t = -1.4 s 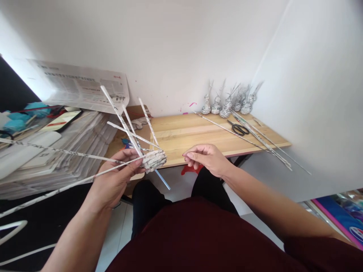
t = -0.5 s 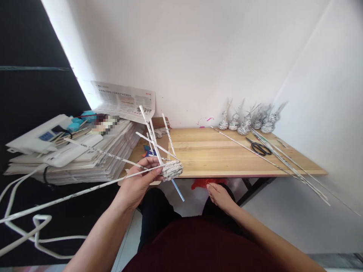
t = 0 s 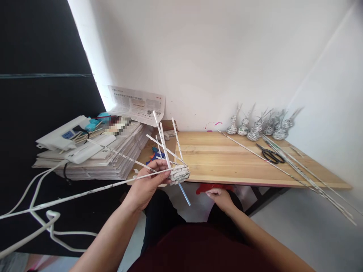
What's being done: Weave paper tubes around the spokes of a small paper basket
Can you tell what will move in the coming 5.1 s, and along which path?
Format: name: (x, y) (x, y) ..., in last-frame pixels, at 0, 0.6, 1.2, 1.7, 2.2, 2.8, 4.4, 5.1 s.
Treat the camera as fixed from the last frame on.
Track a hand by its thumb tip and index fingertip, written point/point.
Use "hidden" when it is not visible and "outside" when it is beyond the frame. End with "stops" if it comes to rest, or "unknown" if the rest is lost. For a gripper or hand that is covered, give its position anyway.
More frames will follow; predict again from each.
woven paper basket with spokes: (179, 174) (182, 175) (183, 177) (183, 176) (189, 185) (189, 181) stops
left hand: (172, 171)/(169, 166) (175, 173)/(172, 167) (178, 174)/(174, 168) (188, 187)/(185, 176) (191, 185)/(186, 179) (182, 182)/(181, 168) unknown
right hand: (207, 194)/(206, 194) (205, 195)/(207, 197) (204, 192)/(211, 197) (178, 182)/(178, 184) (186, 169)/(185, 172) (197, 180)/(192, 168) (200, 179)/(193, 170) (195, 175)/(199, 174)

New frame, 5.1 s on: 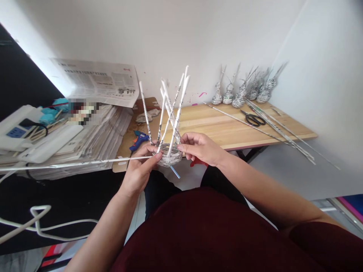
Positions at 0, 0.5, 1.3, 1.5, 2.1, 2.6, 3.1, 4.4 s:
left hand: (163, 153)/(160, 154) (161, 152)/(162, 152) (162, 151)/(163, 150) (165, 153)/(166, 151) (168, 156)/(167, 152) (171, 158)/(168, 154) (171, 157)/(168, 154) (157, 152)/(158, 151)
right hand: (175, 149)/(181, 148) (179, 145)/(183, 145) (175, 148)/(173, 143) (170, 154)/(163, 152) (171, 154)/(171, 156) (176, 157)/(175, 161) (175, 154)/(172, 157) (194, 150)/(190, 152)

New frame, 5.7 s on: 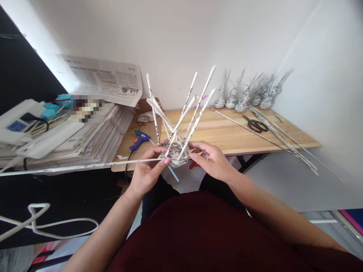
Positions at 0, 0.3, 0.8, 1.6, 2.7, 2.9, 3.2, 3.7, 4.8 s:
woven paper basket with spokes: (178, 154) (177, 154) (178, 156) (175, 151) (173, 154) (173, 154) (174, 152) (172, 145) hidden
left hand: (170, 160)/(168, 153) (169, 159)/(165, 155) (170, 161)/(168, 158) (173, 156)/(171, 153) (165, 152)/(169, 151) (165, 153)/(168, 152) (169, 152)/(171, 153) (162, 147)/(163, 148) unknown
right hand: (190, 155)/(185, 145) (196, 150)/(193, 143) (183, 155)/(186, 154) (181, 160)/(179, 157) (178, 154)/(181, 159) (177, 154)/(181, 159) (177, 153)/(183, 158) (192, 147)/(187, 145) (192, 157)/(189, 158)

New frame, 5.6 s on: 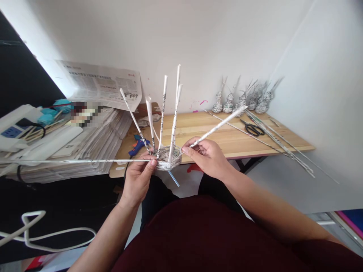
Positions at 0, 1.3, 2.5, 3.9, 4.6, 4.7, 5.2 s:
right hand: (183, 149)/(183, 151) (183, 146)/(182, 142) (179, 161)/(184, 147) (180, 164)/(180, 143) (180, 164)/(179, 142) (180, 166)/(179, 141) (183, 165)/(183, 142)

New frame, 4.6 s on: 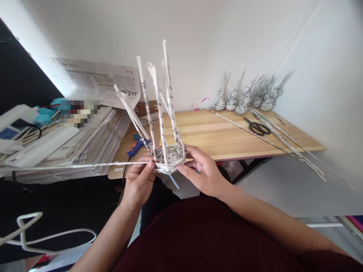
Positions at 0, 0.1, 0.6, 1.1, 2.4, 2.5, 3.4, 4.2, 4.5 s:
woven paper basket with spokes: (170, 159) (169, 159) (172, 160) (171, 164) (175, 169) (175, 171) (173, 168) (166, 172) (168, 171)
left hand: (153, 162)/(155, 161) (152, 161)/(154, 161) (153, 162)/(154, 162) (154, 157)/(155, 159) (160, 159)/(160, 159) (160, 159)/(160, 159) (157, 157)/(158, 160) (152, 161)/(155, 162) (155, 161)/(157, 161)
right hand: (179, 169)/(177, 144) (179, 171)/(178, 143) (182, 169)/(182, 145) (193, 160)/(185, 147) (179, 165)/(188, 172) (178, 167)/(189, 174) (183, 162)/(185, 168) (194, 175)/(189, 167) (188, 186)/(183, 162)

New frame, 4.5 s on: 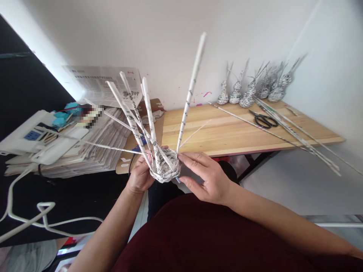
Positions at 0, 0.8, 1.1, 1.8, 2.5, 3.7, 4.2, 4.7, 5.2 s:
woven paper basket with spokes: (165, 165) (173, 153) (174, 157) (171, 162) (164, 160) (133, 156) (102, 150) (96, 150) (103, 149)
blue hot glue gun: (143, 141) (143, 141) (143, 141) (143, 141) (143, 141) (143, 141) (143, 141) (148, 139) (164, 125)
left hand: (154, 156)/(156, 156) (159, 151)/(163, 150) (164, 155)/(167, 153) (164, 164)/(167, 165) (161, 164)/(161, 165) (129, 159)/(133, 158) (96, 155)/(101, 155) (88, 159)/(91, 157) (98, 160)/(100, 155)
right hand: (183, 180)/(176, 156) (186, 164)/(189, 153) (176, 169)/(176, 156) (173, 168)/(178, 167) (165, 165)/(173, 164) (140, 153)/(143, 148) (141, 161)/(141, 160) (139, 148)/(141, 147) (157, 145)/(167, 135)

